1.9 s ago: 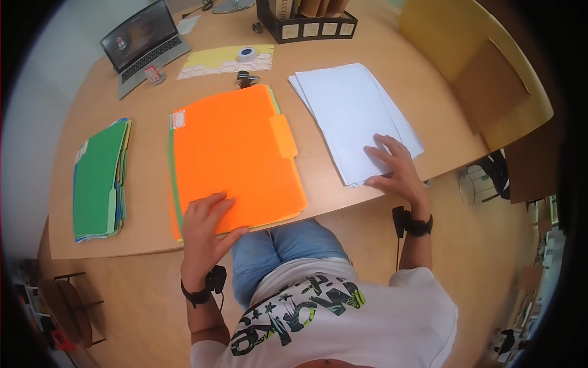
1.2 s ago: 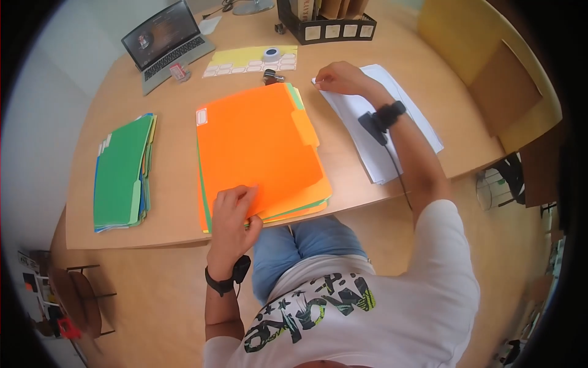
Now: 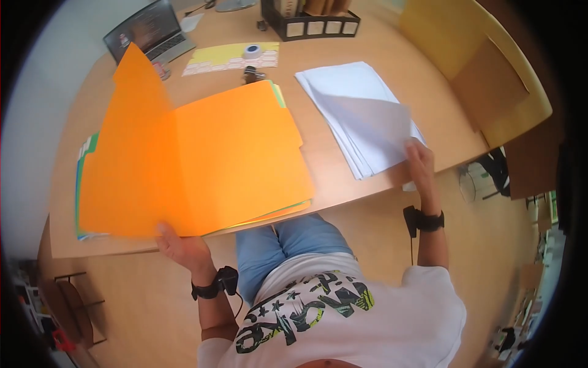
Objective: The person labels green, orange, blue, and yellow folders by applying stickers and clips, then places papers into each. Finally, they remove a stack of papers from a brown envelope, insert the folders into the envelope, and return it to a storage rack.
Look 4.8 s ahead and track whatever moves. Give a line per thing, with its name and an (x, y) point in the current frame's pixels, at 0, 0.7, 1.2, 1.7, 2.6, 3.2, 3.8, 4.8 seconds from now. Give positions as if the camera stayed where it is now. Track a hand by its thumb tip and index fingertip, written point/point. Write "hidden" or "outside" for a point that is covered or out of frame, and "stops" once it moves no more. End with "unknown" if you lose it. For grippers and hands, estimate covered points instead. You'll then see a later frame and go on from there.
orange folder: (198, 166) (165, 173) (168, 170) (170, 163) (170, 160) (168, 161) (173, 162) (168, 162)
white paper sheets: (360, 115) (226, 155) (230, 150) stops
black binder clip: (253, 75) (253, 75) (253, 75) (251, 74) (193, 79) (188, 94) (277, 70) hidden
left hand: (159, 224)/(164, 212) (173, 214)/(167, 201) (173, 213)/(177, 200) (173, 212)/(174, 199) (175, 216)/(178, 208) (179, 220)/(180, 208) (181, 215)/(183, 208) (189, 210)/(185, 192)
right hand: (411, 142)/(409, 151) (248, 215)/(238, 208) (250, 215)/(230, 204) (259, 78)/(262, 67) (194, 81)/(198, 82) (187, 94)/(190, 96) (284, 74)/(279, 66) (244, 68)/(238, 68)

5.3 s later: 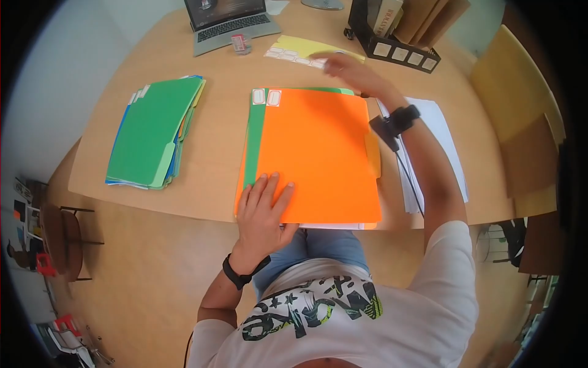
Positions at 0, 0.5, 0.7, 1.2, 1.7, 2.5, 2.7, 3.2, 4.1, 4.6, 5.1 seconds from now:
orange folder: (317, 155) (321, 164) (322, 162) (320, 161) (326, 191) (298, 165) (202, 134) (153, 131) (158, 128) stops
green folder with top tab: (254, 143) (254, 143) (254, 143) (254, 143) (254, 143) (254, 143) (254, 143) (254, 143) (316, 154) (310, 150) (311, 152)
white paper sheets: (331, 225) (331, 225) (331, 225) (334, 228) (333, 268) hidden hidden hidden hidden hidden hidden
left hand: (291, 213)/(291, 184) (297, 216)/(292, 186) (298, 216)/(292, 186) (291, 216)/(293, 189) (291, 257)/(297, 231) (259, 254)/(254, 237) (161, 215)/(153, 199) (118, 167)/(101, 171) (315, 228)/(314, 197) (303, 211)/(307, 201) (303, 217)/(313, 191)
right hand: (329, 73)/(312, 61) (300, 107)/(279, 98) (299, 111)/(278, 104) (352, 112)/(350, 119) (389, 254)/(362, 259) (350, 262)/(342, 249) (347, 259)/(341, 240) (374, 214)/(370, 208) (385, 214)/(382, 205) (408, 209)/(421, 190) (414, 193)/(422, 181)

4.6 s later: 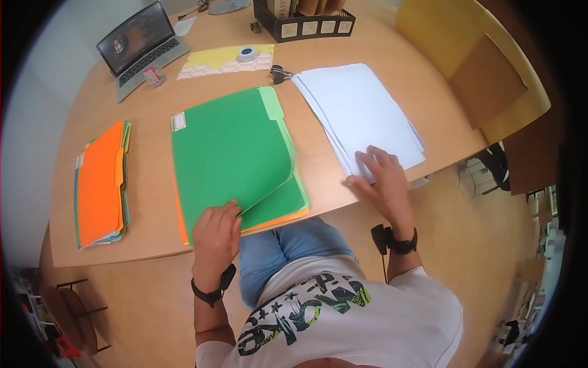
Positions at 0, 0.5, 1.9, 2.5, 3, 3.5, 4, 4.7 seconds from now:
green folder with top tab: (233, 156) (234, 158) (232, 155) (217, 152) (164, 170) (235, 163) (237, 163) (203, 168)
white paper sheets: (362, 118) (362, 118) (362, 118) (365, 121) (345, 88) (382, 91) (406, 101) (354, 76)
left hand: (238, 219)/(238, 208) (238, 225)/(237, 198) (232, 220)/(233, 187) (229, 210)/(225, 185) (183, 219)/(183, 207) (252, 235)/(236, 203) (248, 227)/(237, 202) (169, 226)/(169, 211)
right hand: (353, 179)/(363, 155) (352, 161)/(360, 145) (322, 113)/(316, 94) (384, 189)/(380, 168) (382, 148)/(373, 141) (459, 140)/(444, 126) (472, 152)/(459, 137) (340, 136)/(339, 126)

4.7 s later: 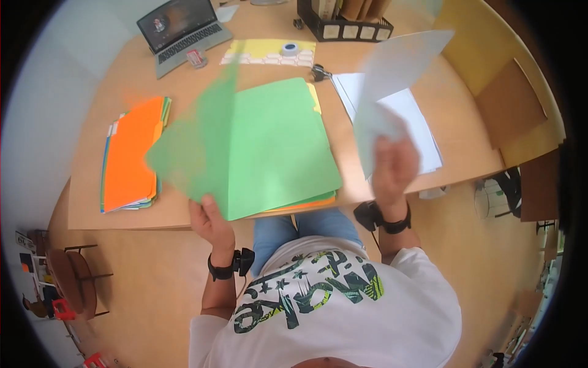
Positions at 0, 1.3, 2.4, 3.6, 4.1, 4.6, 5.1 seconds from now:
green folder with top tab: (243, 149) (201, 158) (226, 142) (214, 144) stops
white paper sheets: (390, 92) (267, 141) (274, 148) stops
black binder clip: (320, 73) (320, 73) hidden (269, 66) (238, 86) (329, 70) (330, 69)
left hand: (208, 197)/(209, 184) (204, 199)/(207, 183) (227, 193)/(229, 185) (217, 198)/(208, 181) (216, 201)/(210, 184) (213, 199)/(207, 182) (214, 198)/(206, 181)
right hand: (373, 138)/(374, 130) (252, 211)/(245, 199) (305, 64)/(292, 59) (278, 67)/(279, 66) (245, 80)/(244, 82) (336, 71)/(332, 67) (310, 61)/(293, 52)

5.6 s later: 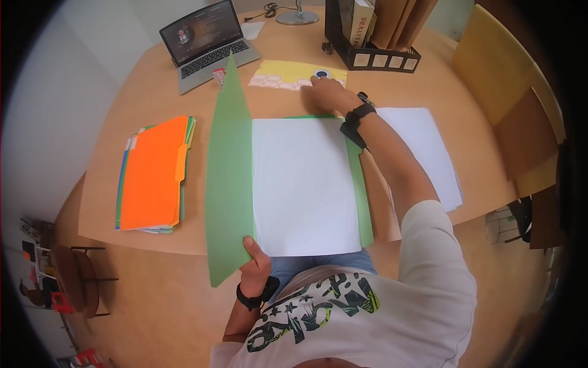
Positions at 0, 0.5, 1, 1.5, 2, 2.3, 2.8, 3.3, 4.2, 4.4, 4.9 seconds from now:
green folder with top tab: (243, 184) (245, 187) (306, 183) (306, 187) (307, 188) (303, 184) (306, 202) (319, 210) (147, 182) (150, 174) (150, 174)
green folder with middle tab: (249, 159) (249, 159) (249, 159) (249, 159) (249, 159) (249, 159) (249, 159) (249, 159) (249, 159) (249, 159) (299, 175)
white paper sheets: (303, 186) (303, 186) (303, 186) (303, 186) (303, 186) (332, 242) (348, 222) (339, 278) hidden hidden hidden
left hand: (248, 238)/(241, 219) (250, 237)/(244, 218) (286, 241)/(283, 216) (294, 244)/(285, 218) (292, 243)/(286, 219) (287, 240)/(280, 218) (283, 259)/(284, 239) (266, 283)/(263, 275) (122, 214)/(111, 214) (125, 219)/(100, 226) (319, 244)/(313, 217)
right hand: (316, 96)/(305, 91) (309, 102)/(288, 100) (331, 87)/(321, 79) (289, 131)/(263, 129) (298, 135)/(282, 126) (390, 197)/(385, 207) (371, 251)/(364, 247) (377, 251)/(363, 245) (370, 224)/(366, 210) (374, 214)/(372, 200) (370, 225)/(368, 215)

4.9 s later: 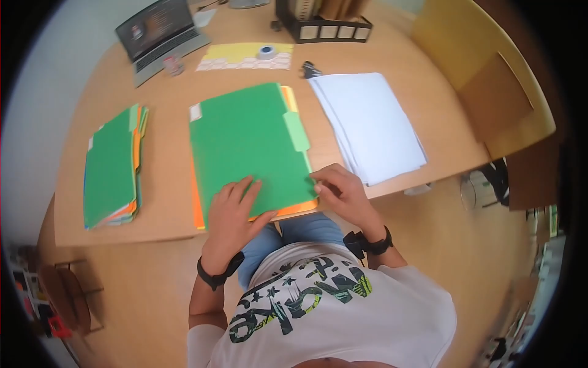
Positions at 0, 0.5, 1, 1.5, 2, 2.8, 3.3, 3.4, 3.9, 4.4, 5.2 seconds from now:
green folder with middle tab: (250, 149) (250, 150) (254, 149) (247, 147) (210, 165) (190, 165) (194, 160) (194, 158) (210, 133) (194, 154) (193, 156)
white paper sheets: (369, 125) (369, 125) (374, 129) (375, 134) (351, 89) (247, 149) (256, 149) stops
black binder clip: (311, 70) (311, 70) (311, 70) (311, 70) (311, 70) (311, 70) (311, 70) (310, 70) (299, 45) (248, 67) (231, 77)
left hand: (269, 212)/(258, 184) (251, 207)/(254, 187) (253, 209)/(256, 188) (243, 200)/(245, 186) (164, 219)/(171, 206) (201, 204)/(198, 191) (201, 204)/(201, 190) (201, 205)/(200, 191) (212, 203)/(205, 181) (203, 209)/(198, 191) (199, 213)/(186, 195)
right hand: (321, 187)/(317, 177) (381, 185)/(390, 153) (388, 186)/(381, 161) (393, 191)/(386, 176) (354, 160)/(348, 142) (248, 219)/(235, 198) (317, 76)/(321, 64) (314, 77)/(317, 64) (295, 49)/(297, 50) (248, 73)/(250, 69) (236, 79)/(236, 76)

